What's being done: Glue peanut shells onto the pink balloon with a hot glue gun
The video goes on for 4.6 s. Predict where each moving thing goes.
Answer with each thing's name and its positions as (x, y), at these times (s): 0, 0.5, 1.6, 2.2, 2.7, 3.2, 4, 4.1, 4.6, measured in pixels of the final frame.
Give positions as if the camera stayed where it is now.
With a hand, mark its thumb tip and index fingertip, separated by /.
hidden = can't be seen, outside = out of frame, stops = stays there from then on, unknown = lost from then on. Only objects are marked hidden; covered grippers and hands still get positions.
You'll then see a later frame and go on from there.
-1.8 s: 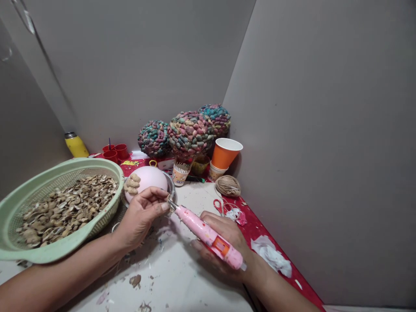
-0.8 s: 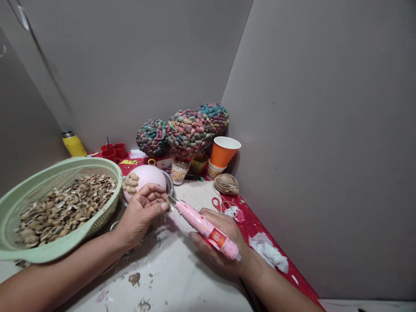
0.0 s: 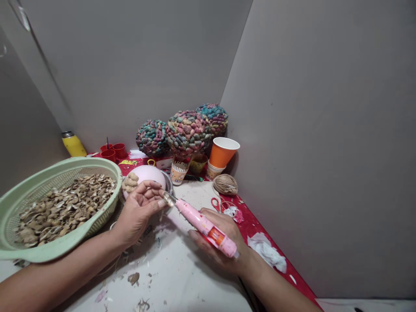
peanut shell: (168, 199) (166, 197) (163, 192) (162, 191) (162, 191) (165, 193) (166, 198) (166, 198) (164, 193)
left hand: (168, 201)/(159, 187) (165, 199)/(157, 186) (160, 196)/(151, 183) (159, 196)/(149, 182) (159, 196)/(150, 182) (162, 197)/(153, 184) (166, 201)/(157, 188) (165, 201)/(156, 188) (161, 197)/(151, 183)

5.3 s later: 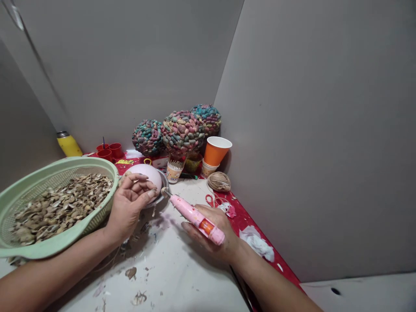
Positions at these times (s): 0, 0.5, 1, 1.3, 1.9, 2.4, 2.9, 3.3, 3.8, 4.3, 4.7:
pink hot glue gun: (195, 218) (197, 216) (206, 211) (203, 205) (199, 218) (193, 221) stops
pink balloon: (144, 172) (144, 172) (144, 172) (144, 172) (144, 172) (144, 172) (144, 172) (139, 181) (133, 184) (135, 183) (134, 177)
peanut shell: (162, 192) (163, 196) (168, 229) (168, 229) hidden hidden hidden (159, 233) (121, 213) (122, 191) (122, 187)
left hand: (155, 190)/(144, 179) (159, 192)/(156, 184) (163, 197)/(160, 191) (156, 210)/(159, 203) (154, 241)/(169, 245) (165, 241)/(162, 244) (163, 232)/(163, 237) (160, 233)/(152, 224) (116, 212)/(111, 209) (121, 194)/(120, 196) (119, 198)/(124, 192)
right hand: (183, 222)/(185, 223) (184, 221)/(179, 214) (192, 213)/(197, 222) (188, 206)/(200, 215) (199, 223)/(204, 214) (173, 204)/(172, 192) (156, 186)/(155, 178) (151, 189)/(148, 164) (143, 201)/(133, 162) (143, 196)/(145, 161) (143, 199)/(145, 160)

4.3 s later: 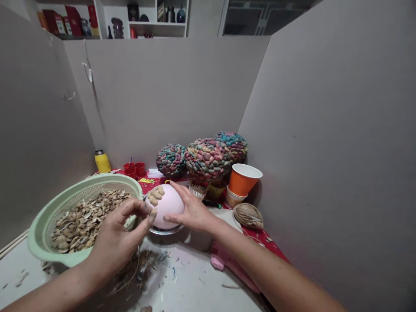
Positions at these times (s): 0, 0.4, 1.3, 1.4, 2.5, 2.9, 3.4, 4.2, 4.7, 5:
pink balloon: (165, 207) (166, 203) (168, 205) (168, 204) (171, 205) (172, 203) (172, 204) (170, 209) stops
peanut shell: (153, 213) (155, 211) (160, 209) (164, 208) (166, 202) (168, 203) (168, 201) (168, 205) stops
left hand: (149, 215)/(149, 217) (148, 219)/(155, 216) (157, 216)/(162, 214) (161, 214)/(166, 213) (164, 208)/(168, 203) (163, 211)/(167, 197) (155, 199)/(157, 181) (161, 202)/(166, 189) stops
right hand: (165, 219)/(169, 182) (165, 222)/(170, 182) (165, 221)/(174, 183) (165, 221)/(174, 183) (167, 220)/(175, 183) (167, 218)/(177, 182) (166, 218)/(178, 182) (176, 211)/(167, 211) (174, 209)/(170, 210) (174, 208)/(170, 208)

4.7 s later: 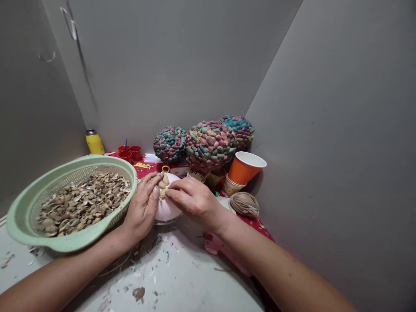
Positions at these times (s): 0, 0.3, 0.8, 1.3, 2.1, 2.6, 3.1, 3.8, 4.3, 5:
pink hot glue gun: (220, 248) (220, 248) (220, 248) (220, 248) (220, 248) (220, 248) (220, 248) (220, 248) (221, 241) (263, 221)
peanut shell: (163, 192) (163, 193) (163, 193) (164, 191) (162, 189) (161, 189) (160, 185) (165, 184) (156, 187) (141, 193)
left hand: (157, 189)/(164, 177) (157, 189)/(163, 177) (158, 189)/(165, 178) (164, 196)/(163, 174) (161, 194)/(161, 173) (161, 194)/(161, 173) (156, 195)/(154, 171) (160, 197)/(154, 172) unknown
right hand: (171, 196)/(166, 196) (171, 195)/(166, 195) (168, 196)/(165, 195) (170, 197)/(169, 193) (166, 188)/(163, 174) (164, 187)/(163, 175) (166, 183)/(164, 174) (199, 198)/(197, 186) (223, 249)/(220, 233) (226, 215)/(224, 215)

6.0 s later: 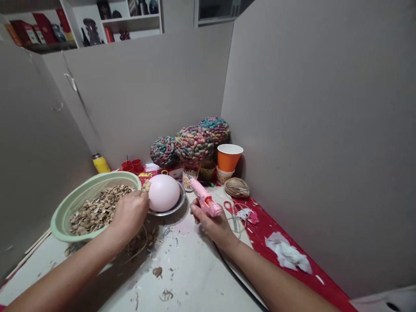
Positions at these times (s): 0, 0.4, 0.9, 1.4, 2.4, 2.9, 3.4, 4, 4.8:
left hand: (146, 199)/(143, 202) (143, 196)/(145, 192) (143, 195)/(144, 194) (143, 195)/(144, 195) (142, 193)/(142, 194) (141, 195)/(143, 195) (138, 208)/(142, 202) (141, 201)/(141, 204) (139, 201)/(139, 204)

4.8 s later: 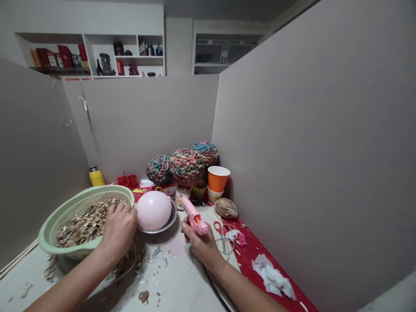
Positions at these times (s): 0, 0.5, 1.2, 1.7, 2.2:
pink hot glue gun: (194, 217) (192, 218) (191, 220) (189, 221) (185, 221)
left hand: (132, 215)/(133, 219) (130, 220)/(136, 218) (140, 220)/(144, 223) (144, 226)/(148, 228) (146, 231)/(152, 229)
right hand: (181, 223)/(182, 227) (180, 225)/(178, 227) (178, 229)/(174, 225) (176, 229)/(170, 220) (174, 231)/(168, 219)

